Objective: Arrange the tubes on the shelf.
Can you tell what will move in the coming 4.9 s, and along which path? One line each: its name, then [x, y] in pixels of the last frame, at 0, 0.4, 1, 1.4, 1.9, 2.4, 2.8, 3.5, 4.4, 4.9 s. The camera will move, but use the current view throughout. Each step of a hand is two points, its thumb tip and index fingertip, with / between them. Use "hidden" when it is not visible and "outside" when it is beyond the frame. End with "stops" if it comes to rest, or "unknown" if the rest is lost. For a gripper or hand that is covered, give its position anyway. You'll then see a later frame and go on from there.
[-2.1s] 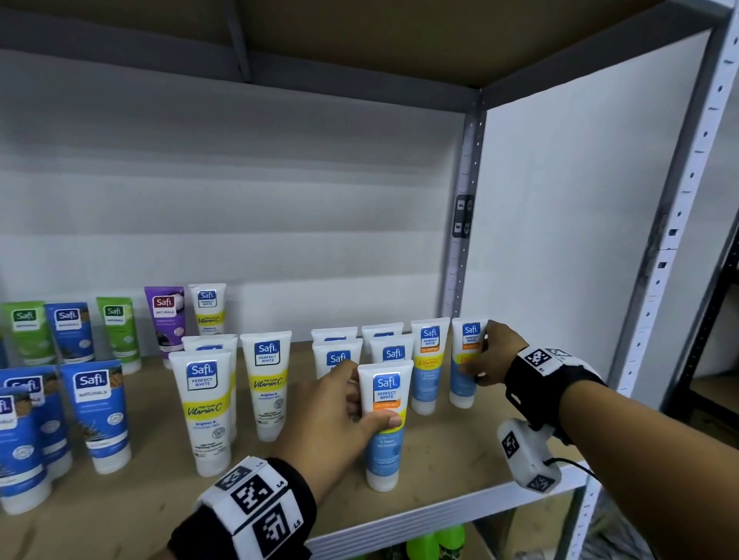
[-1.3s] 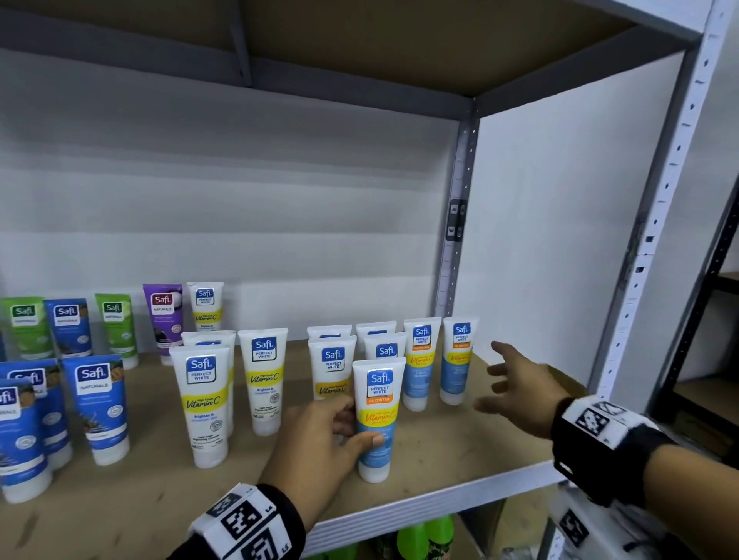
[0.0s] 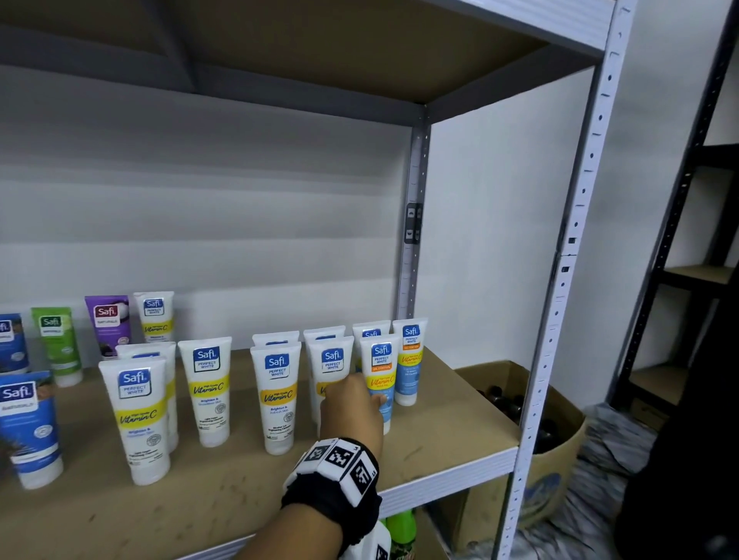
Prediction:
purple Safi Naturals tube: [111, 331] [111, 331] [111, 331] [111, 331] [111, 331] [111, 331] [111, 331] [101, 329] outside outside
white Safi Vitamin C tube: [156, 326] [156, 326] [156, 326] [156, 326] [156, 326] [156, 326] [156, 326] [148, 323] [98, 248] [154, 385]

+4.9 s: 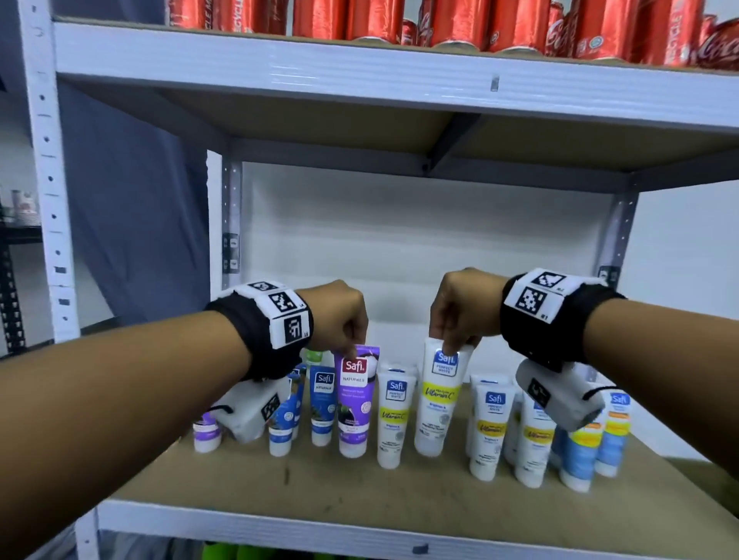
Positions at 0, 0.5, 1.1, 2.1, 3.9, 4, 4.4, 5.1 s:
purple Safi Naturals tube: [356, 401] [363, 441] [365, 439] [360, 440] hidden hidden hidden hidden
white Safi Vitamin C tube: [439, 397] [452, 460] [451, 460] [435, 428] stops
left hand: [354, 352]/[357, 347] [366, 392]/[368, 394] [370, 433]/[364, 402] [365, 429]/[366, 406] unknown
right hand: [452, 354]/[441, 344] [459, 412]/[446, 400] [456, 460]/[462, 418] [430, 443]/[444, 424] unknown

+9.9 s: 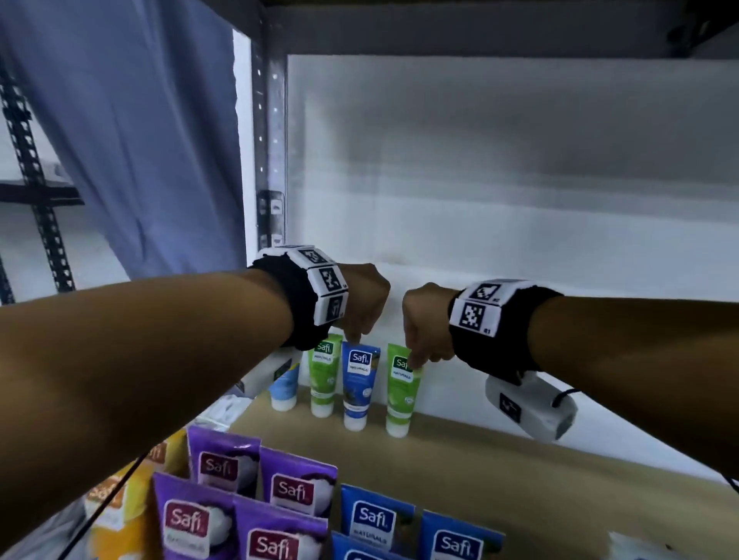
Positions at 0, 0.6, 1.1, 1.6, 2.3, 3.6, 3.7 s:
blue Safi Naturals tube: [358, 386] [360, 347] [417, 379] outside outside outside outside
green Safi Naturals tube: [402, 389] [427, 362] [649, 463] outside outside outside outside
left hand: [358, 335]/[364, 325] [366, 272]/[363, 282] [395, 191]/[407, 219] outside outside outside outside
right hand: [410, 362]/[420, 345] [450, 311]/[448, 310] [675, 287]/[652, 311] outside outside outside outside

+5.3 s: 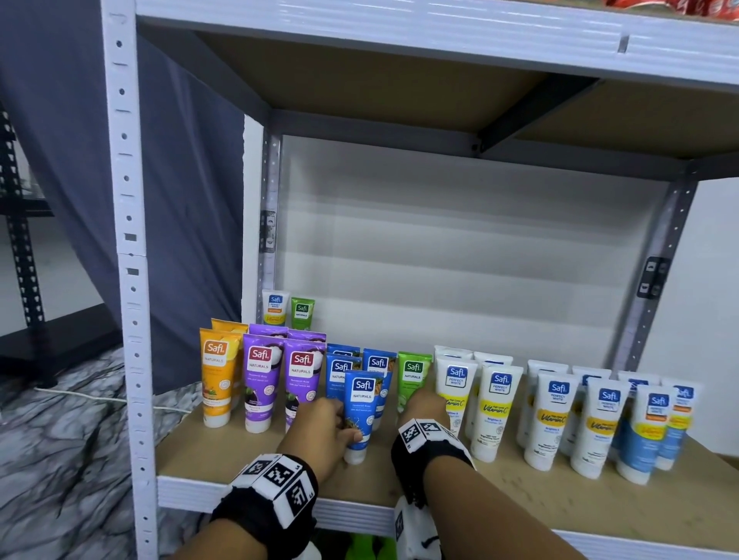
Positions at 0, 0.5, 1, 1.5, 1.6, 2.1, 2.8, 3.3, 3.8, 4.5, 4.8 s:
blue Safi Naturals tube: [360, 417] [370, 413] hidden hidden hidden hidden hidden [375, 401] stops
right hand: [412, 413]/[413, 405] [416, 431]/[429, 427] unknown

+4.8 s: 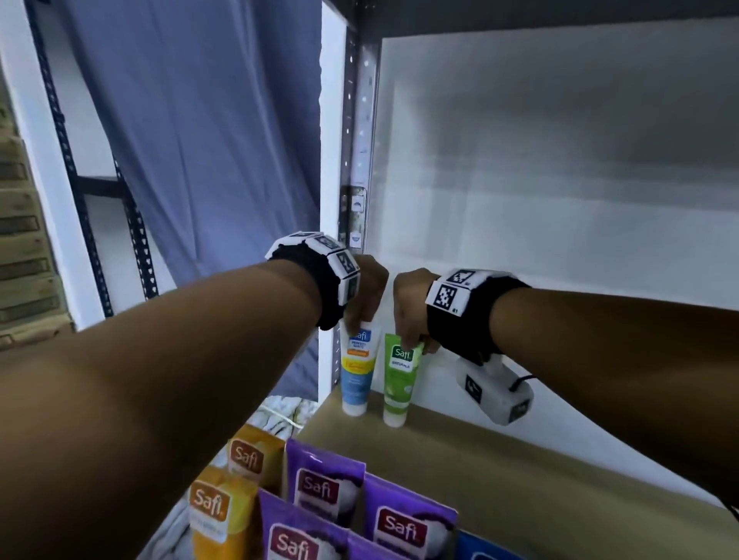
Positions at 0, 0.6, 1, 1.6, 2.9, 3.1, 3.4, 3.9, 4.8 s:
green Safi Naturals tube: [400, 379] [493, 312] hidden hidden hidden hidden outside outside outside
white and blue Safi tube with yellow band: [358, 368] [382, 301] hidden hidden outside outside outside outside outside
left hand: [351, 329]/[360, 316] [373, 240]/[382, 223] [541, 286]/[544, 250] outside outside outside outside outside outside
right hand: [408, 351]/[420, 332] [500, 243]/[511, 220] outside unknown

